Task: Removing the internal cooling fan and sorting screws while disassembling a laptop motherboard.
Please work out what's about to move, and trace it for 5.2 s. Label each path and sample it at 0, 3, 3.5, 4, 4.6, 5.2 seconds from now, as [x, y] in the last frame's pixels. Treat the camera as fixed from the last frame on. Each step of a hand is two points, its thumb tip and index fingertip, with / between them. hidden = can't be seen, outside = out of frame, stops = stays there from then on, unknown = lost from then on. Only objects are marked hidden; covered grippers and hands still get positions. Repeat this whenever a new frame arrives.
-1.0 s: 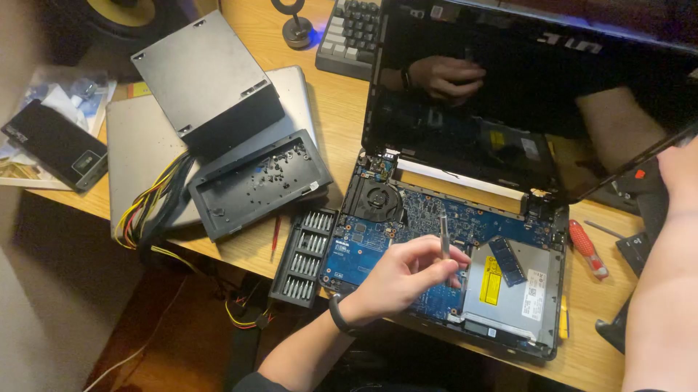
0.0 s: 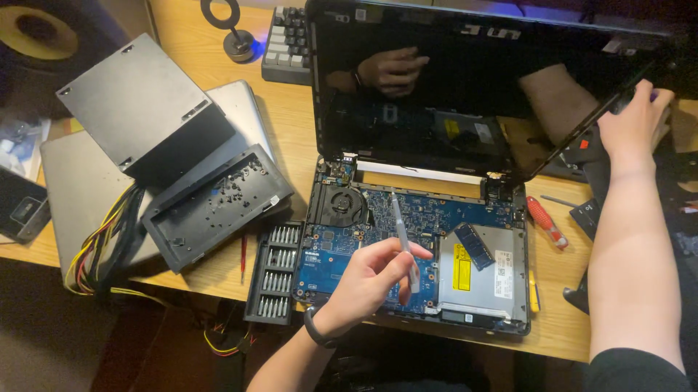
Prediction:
silver precision screwdriver: [402, 237] hidden hidden [356, 313] [434, 293] [438, 295]
black computer mouse: [622, 102] [611, 116] [616, 113] [619, 109] [611, 108] [624, 115]
right hand: [604, 113]/[638, 93] [605, 122]/[626, 104] [609, 120]/[627, 105] [608, 118]/[628, 99] [599, 111]/[629, 88] [612, 122]/[633, 110]

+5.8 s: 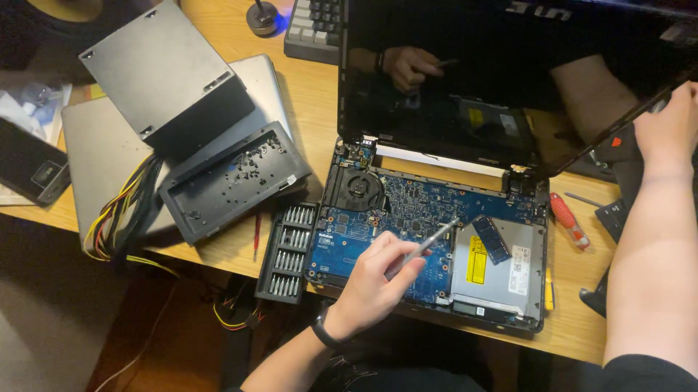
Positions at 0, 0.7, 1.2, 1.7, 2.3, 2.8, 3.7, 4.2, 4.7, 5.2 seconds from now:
silver precision screwdriver: [425, 245] [419, 237] [428, 261] [399, 256] [414, 244] [426, 239] [432, 283] [392, 290] [373, 282] [362, 289]
black computer mouse: [660, 105] [652, 105] [654, 103] [653, 104] [657, 102] [660, 93] [622, 145] stops
left hand: [419, 262]/[423, 255] [403, 252]/[409, 265] [421, 271]/[426, 254] [421, 267]/[425, 261] [419, 266]/[426, 249] [419, 264]/[427, 252] [415, 296]/[425, 282] [385, 297]/[389, 288] [390, 300]/[402, 293] [374, 304]/[390, 295]
right hand: [636, 110]/[665, 90] [637, 111]/[658, 101] [637, 109]/[659, 99] [630, 112]/[663, 96] [640, 109]/[667, 94] [648, 100]/[664, 87] [477, 271]/[469, 259] [440, 309]/[440, 304] [419, 312]/[420, 317] [416, 312]/[413, 313]

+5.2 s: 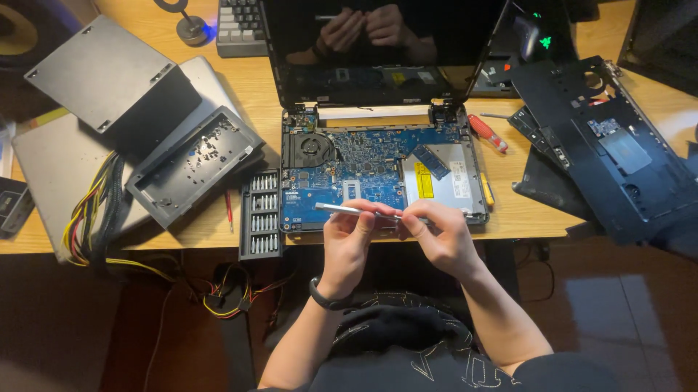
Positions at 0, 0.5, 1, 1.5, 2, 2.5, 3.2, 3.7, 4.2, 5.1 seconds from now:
silver precision screwdriver: [354, 211] [356, 209] [435, 223] [409, 225] [395, 221] hidden hidden hidden hidden hidden
black screwdriver bit case: [262, 213] [262, 213] [262, 213] [262, 213] [262, 213] [263, 202] [263, 204] [247, 217] [246, 221] [284, 213]
left hand: [367, 216]/[379, 209] [369, 216]/[380, 202] [416, 242]/[418, 218] [392, 229]/[397, 222] [378, 220]/[386, 207] [267, 212]/[247, 203] [244, 224]/[232, 208] [231, 229]/[229, 209] [225, 236]/[227, 209] [260, 224]/[265, 199]
right hand: [406, 219]/[404, 223] [434, 204]/[428, 236] [442, 227]/[439, 214] [413, 243]/[412, 224] [407, 230]/[396, 212] [430, 206]/[424, 203] [430, 203]/[422, 204] [426, 211]/[420, 208] [376, 258]/[369, 255] [363, 228]/[358, 213]

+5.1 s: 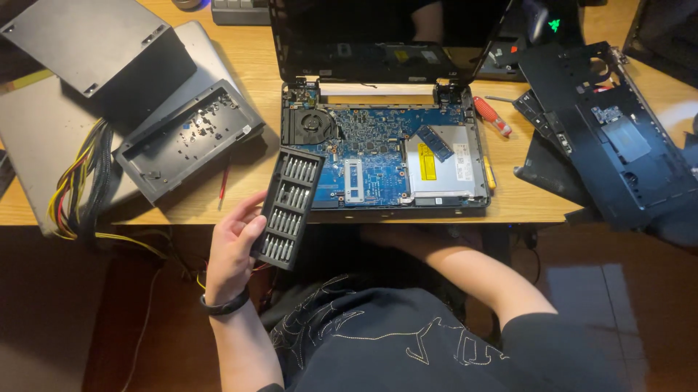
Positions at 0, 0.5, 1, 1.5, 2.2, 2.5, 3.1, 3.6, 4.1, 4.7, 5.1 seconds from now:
silver precision screwdriver: hidden hidden hidden hidden hidden hidden hidden [492, 172] [495, 145] [420, 209] [393, 208]
black screwdriver bit case: [288, 208] [294, 205] [323, 203] [315, 195] [323, 192] [321, 197] [334, 198] [353, 206] [355, 209] [385, 195] [374, 196]
left hand: [263, 219]/[268, 192] [269, 216]/[277, 189] [293, 213]/[307, 188] [287, 205]/[299, 181] [297, 201]/[307, 178] [296, 206]/[305, 183] [310, 208]/[326, 189] [332, 216]/[343, 196] [336, 222]/[345, 198] [379, 198]/[379, 176] [376, 197]/[379, 181]
right hand: [362, 224]/[358, 208] [355, 224]/[349, 208] [383, 289]/[375, 270] [387, 310]/[378, 291] [336, 238]/[328, 222] [337, 237]/[329, 222] [421, 234]/[419, 229] [482, 155]/[492, 152] [491, 130]/[497, 132] [404, 194]/[407, 189] [381, 208]/[391, 196]

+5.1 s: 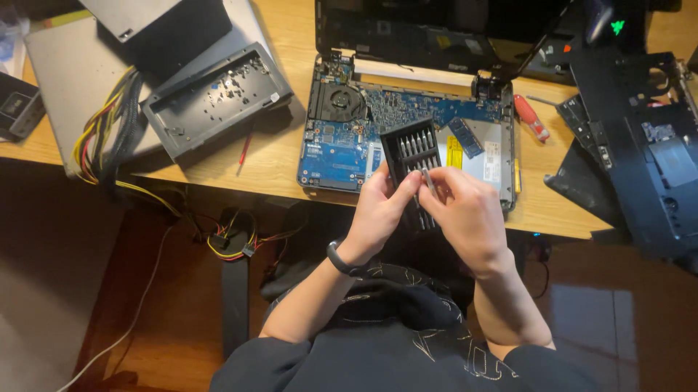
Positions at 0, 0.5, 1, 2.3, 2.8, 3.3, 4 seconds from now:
silver precision screwdriver: [432, 189] [454, 237] hidden [427, 201] [412, 197] [396, 188] [395, 171]
black screwdriver bit case: [416, 174] [408, 180] [403, 178] [410, 169] [409, 170] [391, 161] [411, 158]
left hand: [416, 176]/[420, 160] [406, 174]/[412, 162] [398, 169]/[398, 151] [402, 174]/[402, 153] [398, 172]/[407, 163] [384, 167]/[391, 153] [403, 174]/[414, 156]
right hand: [420, 187]/[431, 177] [435, 200]/[438, 185] [463, 202]/[452, 183] [420, 203]/[430, 192] [411, 210]/[417, 192] [407, 214]/[408, 196] [409, 217]/[421, 193]

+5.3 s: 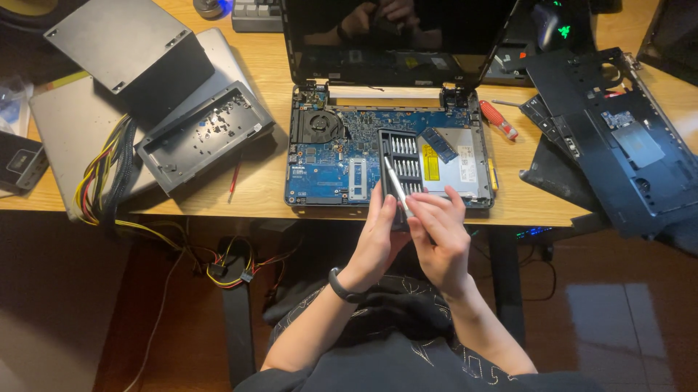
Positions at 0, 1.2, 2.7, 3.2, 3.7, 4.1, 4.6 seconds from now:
silver precision screwdriver: [396, 185] [379, 167] [380, 167] [380, 156] [380, 167] [383, 185] [390, 170]
black screwdriver bit case: [402, 177] [397, 171] [399, 171] [398, 150] [394, 165] [390, 173] [396, 176]
left hand: [388, 197]/[397, 173] [379, 183]/[398, 167] [381, 182]/[393, 166] [378, 173]/[389, 149] [377, 190]/[386, 166] [378, 193]/[385, 171] [383, 197]/[386, 173]
right hand: [406, 219]/[406, 202] [589, 26]/[585, 21] [581, 13]/outside [424, 187]/[430, 158] [393, 230]/[392, 204] [400, 221]/[397, 204] [409, 208]/[405, 193]

